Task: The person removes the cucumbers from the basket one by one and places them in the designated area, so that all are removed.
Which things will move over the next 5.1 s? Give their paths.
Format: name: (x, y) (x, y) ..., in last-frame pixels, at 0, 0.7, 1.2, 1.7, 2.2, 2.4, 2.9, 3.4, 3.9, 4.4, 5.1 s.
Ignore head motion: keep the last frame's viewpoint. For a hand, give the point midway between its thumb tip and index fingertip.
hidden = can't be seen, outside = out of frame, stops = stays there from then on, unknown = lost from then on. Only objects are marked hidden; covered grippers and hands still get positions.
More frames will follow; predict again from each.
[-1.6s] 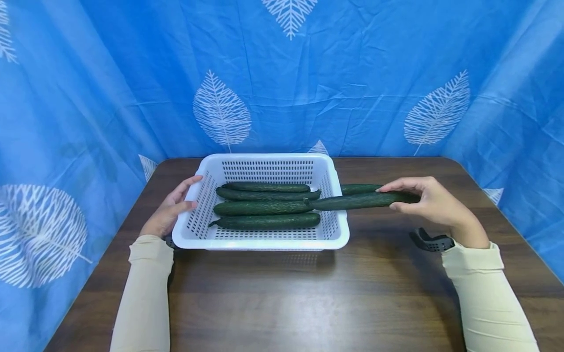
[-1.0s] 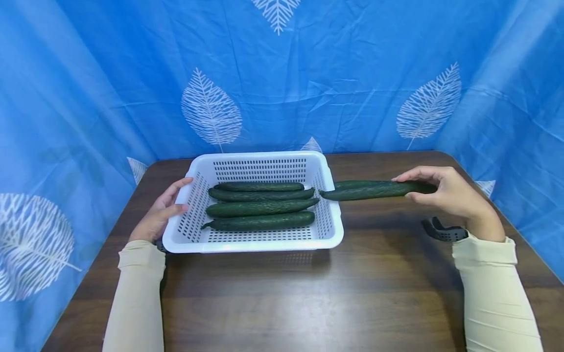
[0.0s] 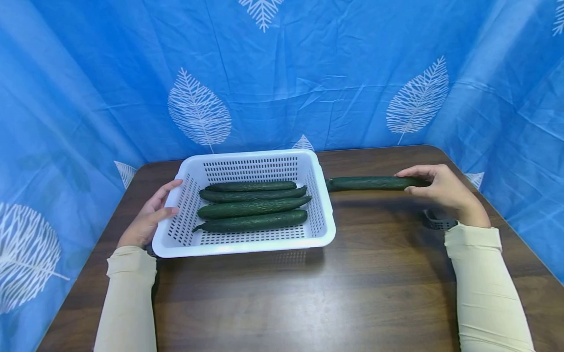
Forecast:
long slender dark green cucumber: (382, 183) (374, 189) (374, 191) (373, 193) stops
right hand: (406, 183) (388, 189) (379, 189) (374, 192) (375, 192) (375, 192) (374, 192) (375, 187) (378, 182) (370, 180) (355, 186)

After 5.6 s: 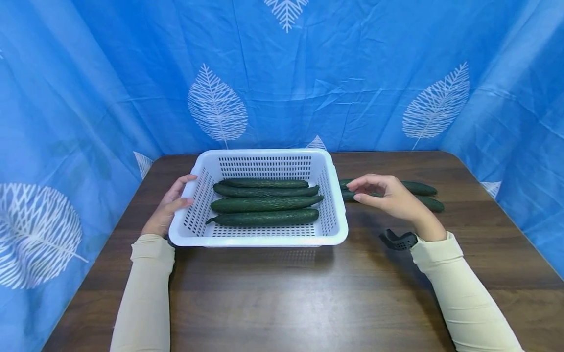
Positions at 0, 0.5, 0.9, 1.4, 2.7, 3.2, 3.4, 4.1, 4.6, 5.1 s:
right hand: (356, 193) (343, 192) (334, 195) (321, 202) (290, 184) (274, 191) (272, 198) (272, 211) (268, 218) (264, 225)

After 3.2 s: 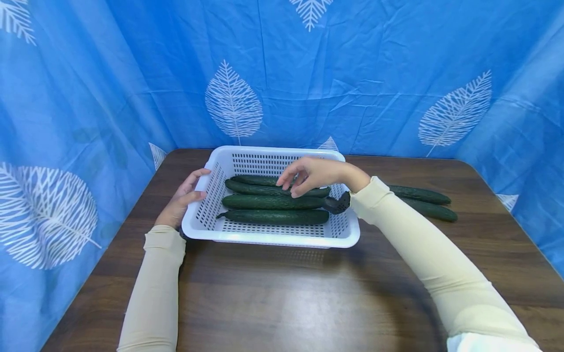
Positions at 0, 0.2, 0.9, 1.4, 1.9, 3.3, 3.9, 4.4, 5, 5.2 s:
thick dark green cucumber with a pointed stem: (275, 216) (275, 216) (275, 216) (275, 217) (274, 223) (268, 210) (269, 202) (271, 189) (284, 183) (292, 184)
right hand: (288, 190) (285, 197) (284, 210) (279, 217) (275, 224) (277, 210) (279, 200) (282, 187) (303, 182) (312, 183)

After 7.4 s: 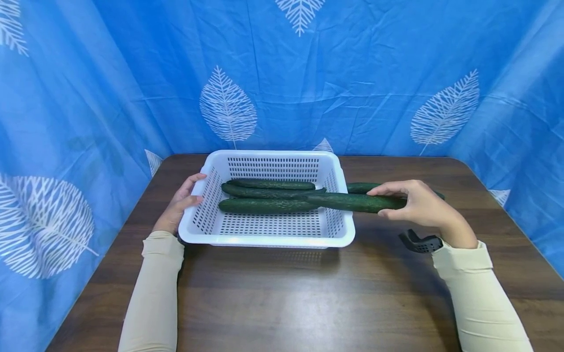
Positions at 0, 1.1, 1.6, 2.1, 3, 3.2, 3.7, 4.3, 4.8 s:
thick dark green cucumber with a pointed stem: (359, 202) (396, 200) (405, 201) (400, 205) (392, 211) stops
right hand: (378, 206) (414, 202) (423, 203) (414, 208) (404, 212) (401, 212) (397, 211) stops

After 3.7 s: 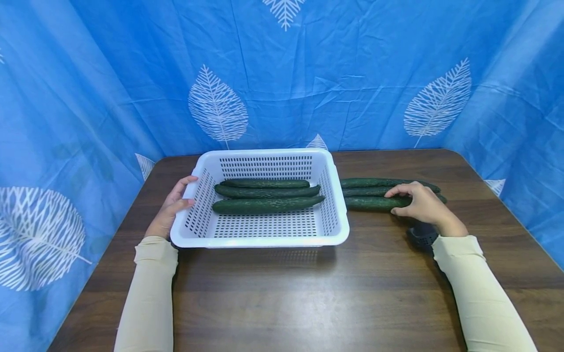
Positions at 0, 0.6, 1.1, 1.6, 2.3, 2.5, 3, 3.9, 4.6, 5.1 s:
right hand: (392, 205) (391, 205) (390, 202) (391, 199) (388, 195) (386, 195) (381, 195) (366, 196) (353, 192) (341, 190)

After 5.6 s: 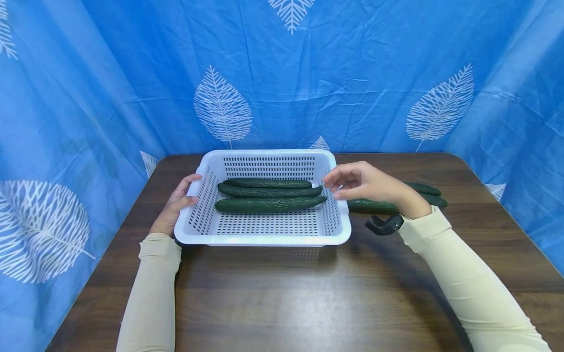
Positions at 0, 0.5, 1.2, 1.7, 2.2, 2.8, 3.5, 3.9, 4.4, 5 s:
right hand: (332, 190) (317, 186) (291, 181) (272, 181) (266, 184) (265, 191) (269, 202) stops

